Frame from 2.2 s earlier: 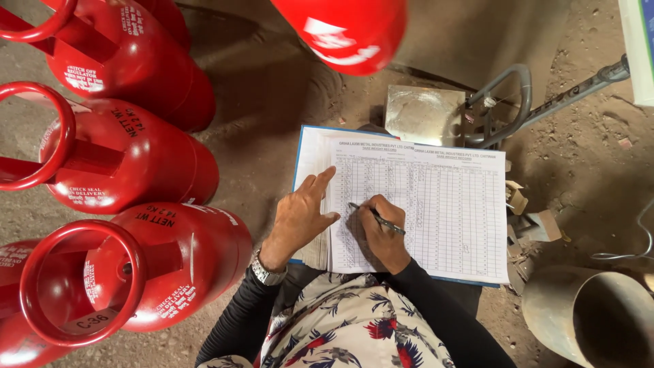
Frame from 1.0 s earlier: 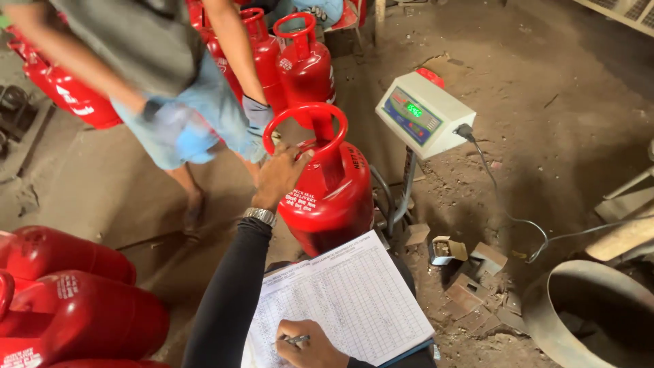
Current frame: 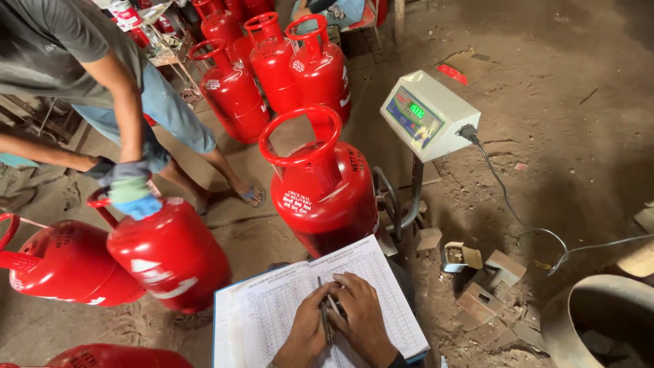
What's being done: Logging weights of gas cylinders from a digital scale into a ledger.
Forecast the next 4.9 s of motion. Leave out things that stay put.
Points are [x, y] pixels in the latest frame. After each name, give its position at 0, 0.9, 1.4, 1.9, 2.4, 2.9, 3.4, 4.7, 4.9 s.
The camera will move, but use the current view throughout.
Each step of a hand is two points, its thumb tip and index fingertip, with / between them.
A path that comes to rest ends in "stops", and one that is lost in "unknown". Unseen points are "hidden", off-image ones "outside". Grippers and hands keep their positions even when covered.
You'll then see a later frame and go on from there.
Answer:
black pen: [327, 310] [309, 298] [318, 297] [305, 288] [343, 319] [347, 327] [372, 305] [317, 303] [319, 304]
small white chalk piece: [333, 255] [395, 231] [364, 170] [340, 225] hidden hidden hidden hidden hidden
left hand: [321, 283]/[334, 282] [319, 296]/[320, 300] [330, 298]/[330, 298] [314, 282]/[323, 291] [300, 303]/[322, 301] [270, 330]/[259, 315] [276, 325]/[264, 307] [291, 332]/[284, 315] [293, 334]/[285, 317]
right hand: [329, 309]/[331, 288] [397, 240]/[395, 226] [365, 172]/[366, 170] [341, 229]/[342, 224] [332, 325]/[329, 321] [326, 348]/[333, 311] [384, 327]/[376, 291] [302, 298]/[305, 302] [303, 300]/[307, 305]

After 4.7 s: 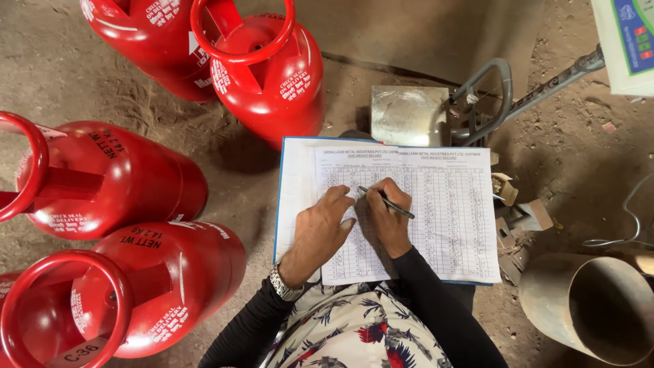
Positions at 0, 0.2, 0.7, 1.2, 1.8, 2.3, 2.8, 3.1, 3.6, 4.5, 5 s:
black pen: [388, 203] [387, 205] [390, 202] [370, 201] [383, 183] [372, 162] outside outside outside [367, 105] [326, 155]
small white chalk piece: hidden hidden [333, 204] [378, 190] [426, 176] [427, 169] [427, 173] [429, 176] [431, 180] [433, 180] [459, 185]
red gas cylinder: [268, 77] [268, 77] [268, 77] [268, 77] [268, 77] [268, 77] [406, 48] [441, 63] [449, 67] stops
left hand: [353, 221]/[352, 202] [353, 224]/[352, 204] [361, 206]/[353, 190] [379, 176]/[392, 175] [400, 181]/[388, 187] [391, 158]/[389, 170] outside outside outside [411, 72]/[414, 85] [338, 151]/[352, 163]
right hand: [372, 190]/[372, 195] [369, 191]/[370, 198] [375, 192]/[375, 193] [382, 204]/[382, 187] [425, 175]/[426, 174] [425, 173]/[424, 172] [421, 173]/[421, 170] [425, 177]/[424, 172] [429, 183]/[426, 183] [433, 184]/[428, 175] [456, 190]/[454, 179]

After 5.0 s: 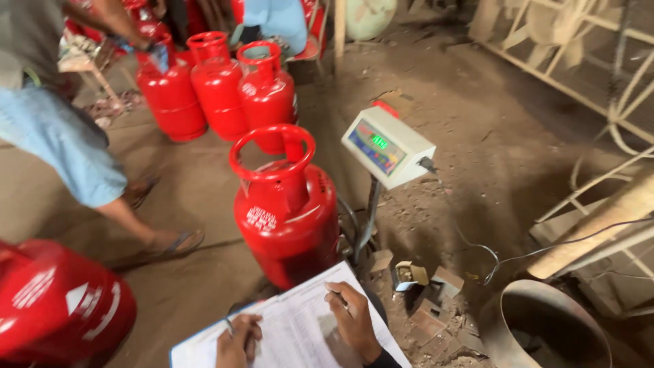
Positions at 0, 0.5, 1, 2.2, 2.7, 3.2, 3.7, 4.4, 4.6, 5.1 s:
black pen: [229, 327] [267, 322] [264, 326] [313, 309] [316, 308] [316, 309] [327, 294] [335, 303] [333, 309] [329, 312]
small white chalk piece: [329, 290] [319, 189] [308, 238] [259, 328] [259, 328] [261, 328] [251, 320] hidden hidden hidden
red gas cylinder: [61, 302] [61, 302] [61, 302] [61, 302] [61, 302] [61, 302] [61, 302] [255, 219] [275, 218] [283, 216]
left hand: [238, 317]/[256, 320] [280, 314]/[283, 321] [275, 316]/[280, 331] [274, 316]/[274, 316] [275, 316]/[274, 315] [278, 317]/[277, 316] [269, 313]/[266, 314] [208, 180]/[195, 173] [254, 174]/[246, 170] [265, 167]/[256, 167]
right hand: [327, 296]/[325, 288] [319, 187]/[318, 183] [310, 244]/[309, 240] [300, 307]/[302, 312] [303, 304]/[305, 311] [305, 304]/[309, 311] [313, 292]/[314, 297] [323, 304]/[324, 308] [322, 308]/[323, 312] [318, 311]/[319, 318]

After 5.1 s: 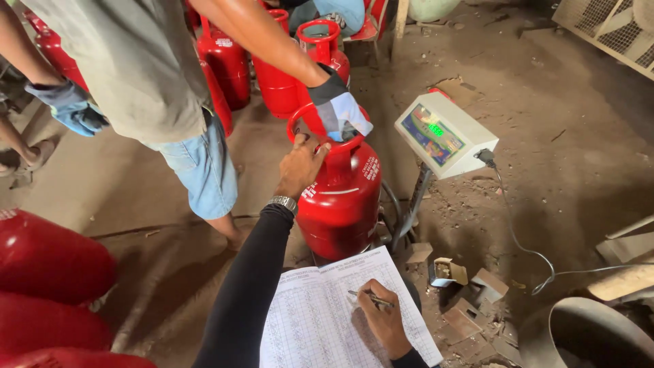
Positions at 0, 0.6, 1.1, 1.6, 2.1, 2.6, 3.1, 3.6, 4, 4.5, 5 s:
black pen: [372, 297] [350, 305] [330, 311] [306, 293] [315, 292] [306, 297] [376, 344] [341, 347] [347, 350] [352, 348] [353, 349]
small white chalk piece: hidden hidden hidden [363, 246] [360, 166] [342, 250] hidden hidden hidden hidden hidden
left hand: [327, 146]/[318, 146] [272, 149]/[275, 147] [323, 282]/[337, 281] [317, 288]/[322, 289] [326, 287]/[332, 294] [314, 282]/[328, 287] [334, 328]/[345, 327] [311, 328]/[304, 296] [312, 331]/[304, 297] [313, 331]/[305, 297] [317, 329]/[310, 296]
right hand: [361, 295]/[361, 302] [301, 349]/[294, 330] [334, 310]/[329, 280] [365, 250]/[363, 248] [363, 168]/[365, 168] [341, 254]/[343, 249] [366, 341]/[370, 343] [325, 343]/[326, 344] [330, 343]/[331, 348] [333, 339]/[335, 344] [338, 341]/[340, 347]

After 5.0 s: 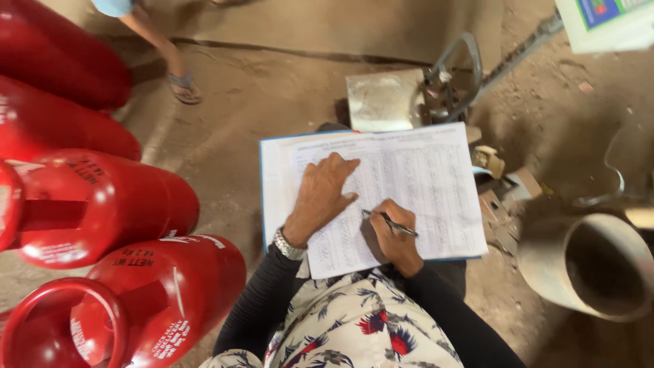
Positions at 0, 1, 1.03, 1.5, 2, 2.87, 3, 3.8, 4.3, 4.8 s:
black pen: [391, 223] [327, 177] [326, 176] [322, 175] [309, 152] outside outside [348, 149] [337, 157] [349, 159]
small white chalk piece: hidden hidden hidden hidden hidden hidden hidden hidden [438, 131] [456, 3]
red gas cylinder: hidden outside outside outside outside [405, 52] [406, 49] [391, 43] stops
left hand: [358, 197]/[359, 162] [342, 172]/[345, 175] [341, 172]/[343, 177] [336, 169]/[342, 180] [328, 146]/[337, 157] outside outside [361, 144]/[368, 155] [351, 155]/[354, 162] [365, 156]/[365, 166]
right hand: [377, 212]/[377, 218] [357, 209]/[357, 190] [354, 212]/[353, 197] [340, 222]/[334, 205] [326, 227]/[326, 220] [324, 241]/[332, 240] [323, 240]/[331, 241] [329, 235]/[330, 239] [444, 145]/[435, 133] [452, 14]/[456, 13]

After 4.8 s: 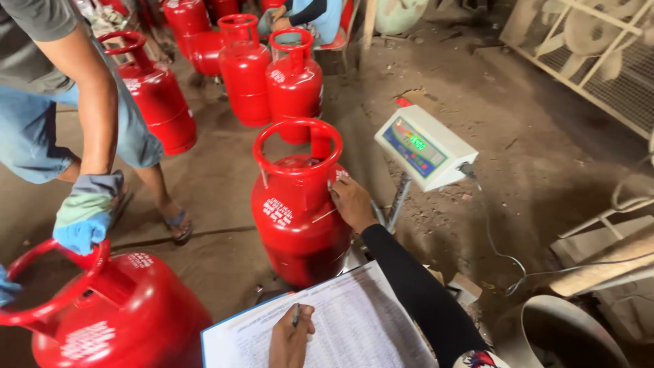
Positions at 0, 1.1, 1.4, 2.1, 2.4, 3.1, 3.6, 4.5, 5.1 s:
black pen: [296, 315] [336, 345] outside outside outside outside [315, 363] [289, 314] [278, 293]
small white chalk piece: [331, 185] [284, 291] [269, 325] [269, 329] [271, 331] [270, 331] hidden hidden hidden
left hand: [308, 307]/[312, 316] [291, 320]/[312, 320] [283, 311]/[285, 311] [285, 317]/[287, 319] [287, 319]/[288, 320] [286, 321]/[286, 322] [314, 339]/[328, 336] unknown
right hand: [332, 191]/[333, 190] [326, 354]/[322, 345] outside outside outside outside [321, 363]/[317, 338] outside outside

